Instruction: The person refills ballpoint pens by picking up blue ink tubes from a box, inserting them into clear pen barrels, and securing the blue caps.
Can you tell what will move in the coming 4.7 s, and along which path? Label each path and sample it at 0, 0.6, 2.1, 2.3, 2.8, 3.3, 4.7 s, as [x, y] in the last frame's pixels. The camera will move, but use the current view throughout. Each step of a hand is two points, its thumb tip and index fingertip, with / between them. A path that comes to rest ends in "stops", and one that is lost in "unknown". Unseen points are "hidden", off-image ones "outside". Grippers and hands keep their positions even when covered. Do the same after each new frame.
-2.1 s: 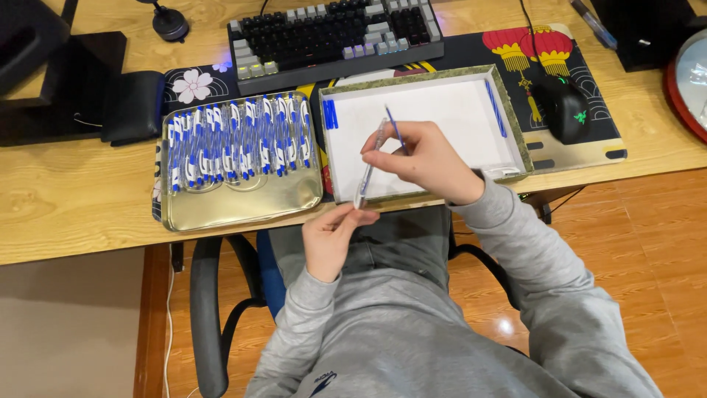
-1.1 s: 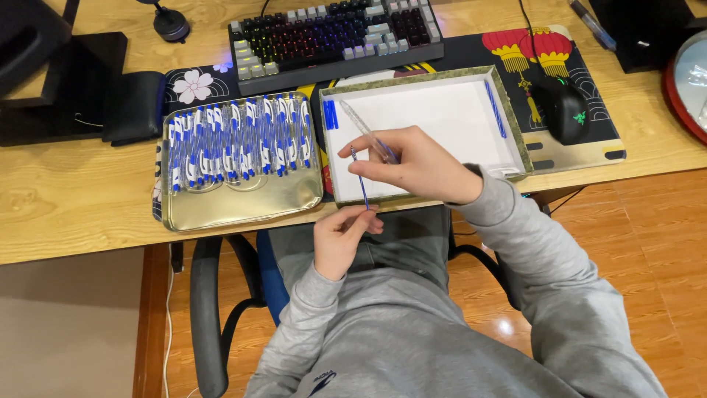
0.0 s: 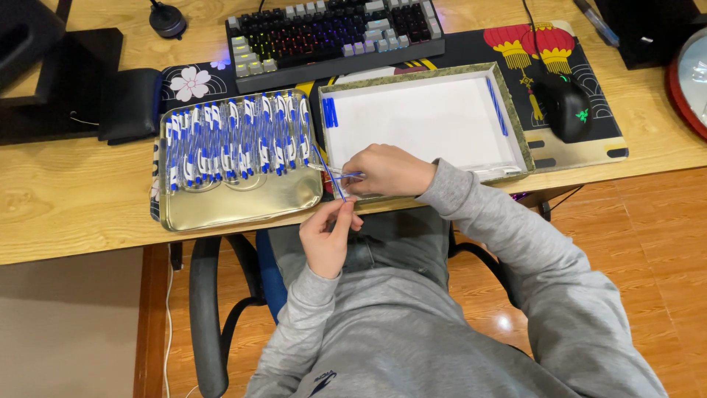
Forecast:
clear pen barrel: [334, 171] [330, 168] [327, 170] [327, 170] [340, 162] [387, 120] [469, 86]
blue ink tube: [348, 177] [345, 175] [344, 175] [344, 175] [351, 166] [405, 137] [483, 104]
blue ink tube: [329, 172] [332, 170] [328, 165] [329, 165] [326, 166] [372, 137] hidden
left hand: [350, 203]/[355, 199] [352, 202]/[356, 198] [348, 198]/[352, 196] [348, 198]/[352, 195] [346, 198]/[350, 195] [348, 200]/[356, 189] [381, 222]/[396, 219]
right hand: [350, 191]/[351, 187] [348, 187]/[348, 182] [346, 193]/[347, 188] [346, 194]/[348, 189] [343, 184]/[344, 180] [380, 149]/[375, 142] [478, 102]/[487, 104]

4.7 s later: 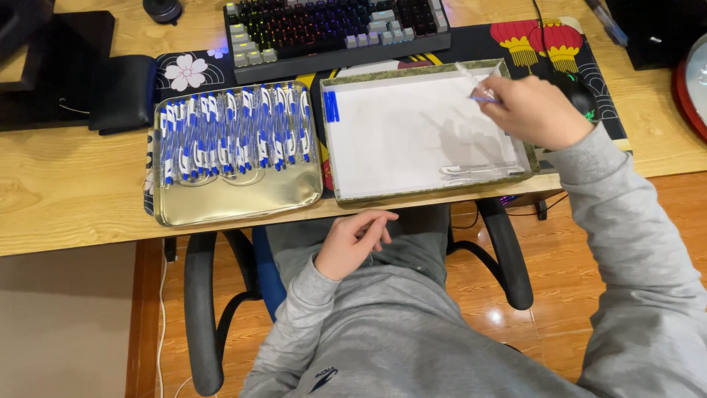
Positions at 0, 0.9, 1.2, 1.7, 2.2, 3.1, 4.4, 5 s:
clear pen barrel: [475, 82] [469, 166] [459, 173] stops
blue ink tube: [488, 101] [480, 141] [487, 147] [492, 151] [497, 148] [493, 141] [415, 241] [410, 220]
clear ballpoint pen with white clip: [168, 147] [168, 147] [168, 147] [168, 147] [168, 147] [164, 150] [343, 224] [357, 220]
blue pen cap: hidden hidden hidden hidden hidden hidden [308, 212] [324, 224]
left hand: [382, 220]/[397, 217] [388, 228]/[400, 223] [387, 228]/[402, 221] [387, 228]/[400, 220] [304, 203]/[311, 189] [194, 175]/[184, 160] [335, 213]/[337, 196] [354, 221]/[345, 198]
right hand: [484, 99]/[493, 101] [478, 159]/[482, 153] [486, 159]/[482, 155] [486, 159]/[488, 156] [489, 155]/[490, 151] [488, 145]/[477, 137] [377, 231]/[359, 225] [374, 215]/[364, 213]

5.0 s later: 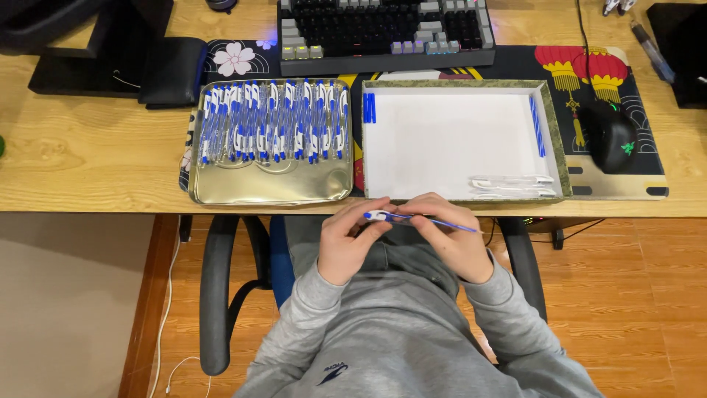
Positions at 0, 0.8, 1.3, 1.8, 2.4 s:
blue ink tube: [447, 224] [432, 222] [478, 200] [392, 122] hidden
clear ballpoint pen with white clip: [395, 218] [396, 227] [410, 237] [415, 233] [410, 229]
blue pen cap: [368, 216] [404, 219] [430, 222] [399, 106] [388, 111]
left hand: [389, 220]/[384, 196] [407, 231]/[407, 215] [413, 239]/[424, 234] [417, 239]/[427, 227] [411, 237]/[418, 225]
right hand: [412, 216]/[402, 212] [412, 224]/[403, 213] [434, 212]/[430, 210] [406, 124]/[399, 117] [512, 90]/[502, 70]

